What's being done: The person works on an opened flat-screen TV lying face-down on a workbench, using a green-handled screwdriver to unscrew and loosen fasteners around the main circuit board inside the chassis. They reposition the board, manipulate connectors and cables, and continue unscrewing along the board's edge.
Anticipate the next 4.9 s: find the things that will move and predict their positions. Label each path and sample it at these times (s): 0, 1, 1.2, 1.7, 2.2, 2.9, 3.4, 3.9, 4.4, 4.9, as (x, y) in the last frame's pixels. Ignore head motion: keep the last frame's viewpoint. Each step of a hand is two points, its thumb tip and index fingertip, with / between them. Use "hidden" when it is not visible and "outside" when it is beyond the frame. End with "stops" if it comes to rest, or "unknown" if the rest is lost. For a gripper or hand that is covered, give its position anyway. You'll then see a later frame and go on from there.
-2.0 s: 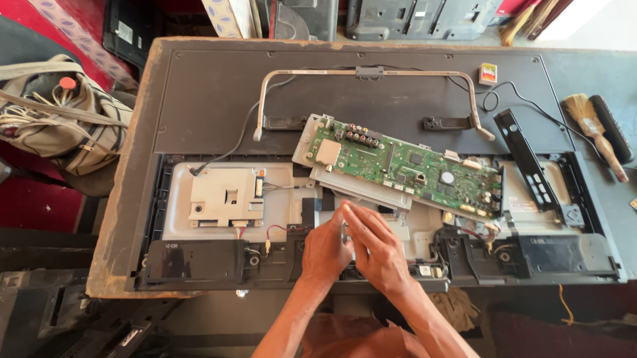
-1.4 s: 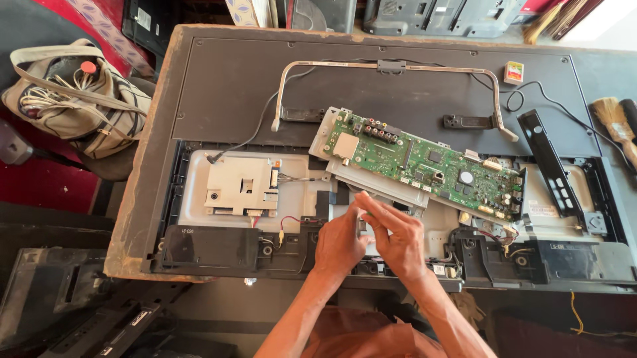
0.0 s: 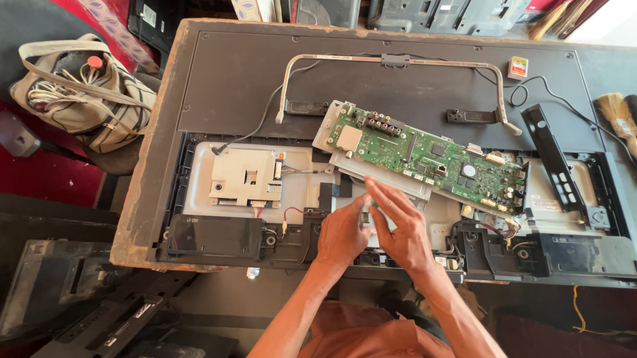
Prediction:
green-handled screwdriver: (365, 216) (364, 216) (364, 215) (362, 215) (362, 216) (357, 219) (355, 217) (355, 219) (354, 219) (400, 206)
left hand: (375, 232)/(370, 194) (374, 232)/(368, 191) (373, 233)/(368, 193) (371, 231)/(367, 192) (369, 231)/(366, 194) (364, 229)/(362, 196) (362, 229)/(356, 201) (363, 228)/(358, 197) (359, 227)/(357, 193) (364, 217)/(349, 196)
right hand: (372, 210)/(369, 185) (368, 206)/(371, 187) (373, 204)/(372, 186) (368, 209)/(366, 185) (366, 212)/(367, 188) (367, 217)/(358, 193) (369, 220)/(358, 191) (365, 214)/(363, 190) (364, 218)/(358, 195) (403, 206)/(416, 181)

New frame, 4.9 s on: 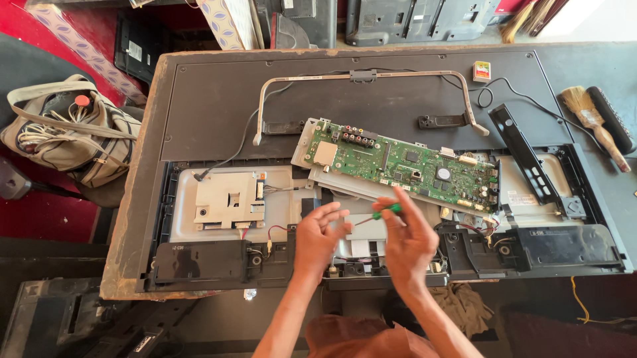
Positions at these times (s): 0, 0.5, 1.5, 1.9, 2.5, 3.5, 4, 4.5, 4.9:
green-handled screwdriver: (383, 213) (367, 239) (396, 223) (408, 216) (410, 229) (407, 227) (423, 239) stops
left hand: (353, 227)/(337, 208) (320, 208)/(344, 200) (348, 221)/(353, 219) (350, 223)/(352, 216) (357, 227)/(365, 226) (356, 225)/(365, 224) (377, 226)/(388, 225) (384, 231)/(398, 230) (392, 235)/(397, 232)
right hand: (386, 213)/(396, 187) (348, 234)/(351, 226) (362, 226)/(359, 218) (409, 215)/(411, 206) (408, 229)/(418, 217) (404, 227)/(415, 215) (401, 238)/(400, 228) (399, 243)/(400, 231) (398, 241)/(401, 235)

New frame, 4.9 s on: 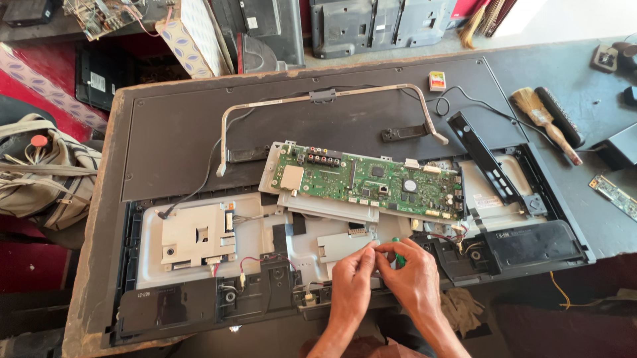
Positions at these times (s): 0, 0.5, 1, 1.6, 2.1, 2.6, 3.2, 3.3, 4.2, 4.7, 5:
green-handled screwdriver: (398, 253) (403, 242) (393, 236) (400, 232) (401, 232) (401, 230) (401, 230) (402, 230) (401, 230) (418, 222) (417, 222)
left hand: (370, 249)/(377, 244) (368, 251)/(352, 222) (364, 255)/(345, 220) (363, 258)/(348, 217) (363, 257)/(345, 218) stops
right hand: (377, 254)/(380, 248) (388, 239)/(389, 235) (380, 237)/(383, 233) (384, 234)/(386, 234) (385, 235)/(387, 235) (384, 237)/(387, 237) (386, 235)/(387, 233) (384, 235)/(387, 233) (382, 234)/(386, 232) (411, 224)/(408, 198) (407, 221)/(421, 204)

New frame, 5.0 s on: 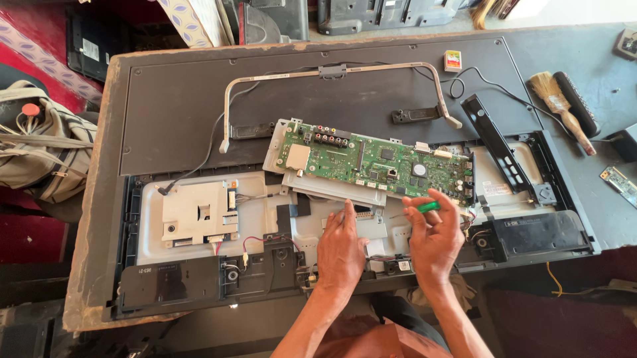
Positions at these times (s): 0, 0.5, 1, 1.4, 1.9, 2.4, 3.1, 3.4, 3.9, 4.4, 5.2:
green-handled screwdriver: (423, 209) (411, 207) (408, 206) (407, 206) (406, 207) (399, 211) (393, 213) (388, 212) stops
right hand: (413, 207)/(428, 190) (401, 208)/(415, 191) (401, 207)/(412, 189) (399, 207)/(411, 189) (398, 209)/(408, 191) (392, 212)/(401, 194) (394, 213)/(394, 189) (393, 215)/(394, 192) (392, 218)/(391, 193) (394, 217)/(393, 193) (389, 217)/(388, 197)

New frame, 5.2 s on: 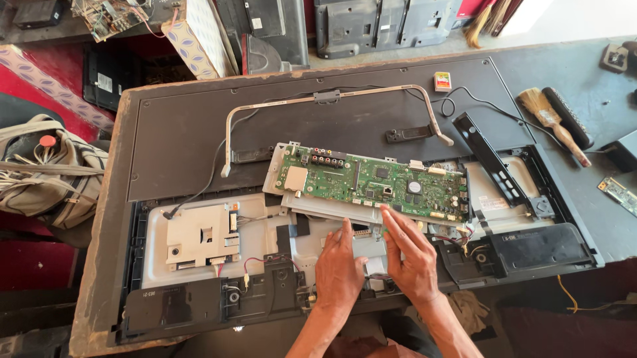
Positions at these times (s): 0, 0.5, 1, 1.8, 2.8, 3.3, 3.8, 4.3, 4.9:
green-handled screwdriver: (385, 231) (389, 231) (388, 230) hidden (472, 203) (481, 204) (485, 201) (476, 222) (465, 251)
green main circuit board on metal plate: (366, 183) (366, 183) (366, 183) (366, 183) (362, 189) (366, 209) (368, 209) (363, 215) (362, 212)
wire bundle with white connector: (463, 233) (463, 233) (463, 233) (463, 233) (463, 233) (463, 233) (463, 233) (463, 233) (451, 238)
left hand: (363, 261)/(343, 220) (293, 235)/(282, 209) (275, 237)/(261, 217) (263, 208)/(248, 186) (257, 190)/(252, 178) (255, 244)/(250, 227) (256, 249)/(248, 233) (254, 246)/(251, 235) (249, 240)/(246, 229)
right hand: (388, 233)/(385, 213) (384, 232)/(387, 212) (382, 231)/(389, 209) (381, 231)/(383, 212) (448, 200)/(465, 190) (457, 199)/(464, 188) (458, 194)/(463, 184) (471, 226)/(458, 223) (447, 262)/(444, 251)

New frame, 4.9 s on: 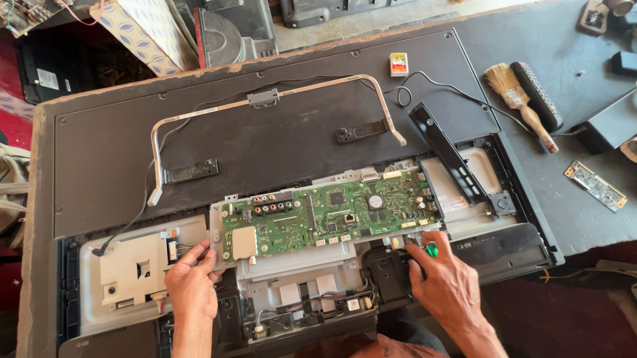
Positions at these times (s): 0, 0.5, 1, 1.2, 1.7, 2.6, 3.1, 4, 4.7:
green-handled screwdriver: (431, 250) (429, 267) (435, 268) (442, 229) (437, 217) (444, 211) (449, 209) (481, 197) (472, 227)
green main circuit board on metal plate: (325, 216) (323, 218) (322, 218) (319, 217) (318, 224) (320, 223) (328, 219) (360, 206) (336, 215)
left hand: (212, 253)/(209, 241) (214, 252)/(210, 241) (216, 252)/(210, 240) (216, 252)/(211, 240) (216, 269)/(207, 254) (215, 266)/(208, 252) (224, 260)/(216, 246) (252, 250)/(244, 234) (241, 253)/(228, 235)
right hand: (413, 263)/(410, 251) (409, 270)/(409, 261) (418, 256)/(421, 243) (425, 220)/(432, 214) (423, 206)/(430, 200) (425, 204)/(432, 195) (432, 204)/(440, 195) (461, 192)/(470, 187) (455, 218)/(462, 208)

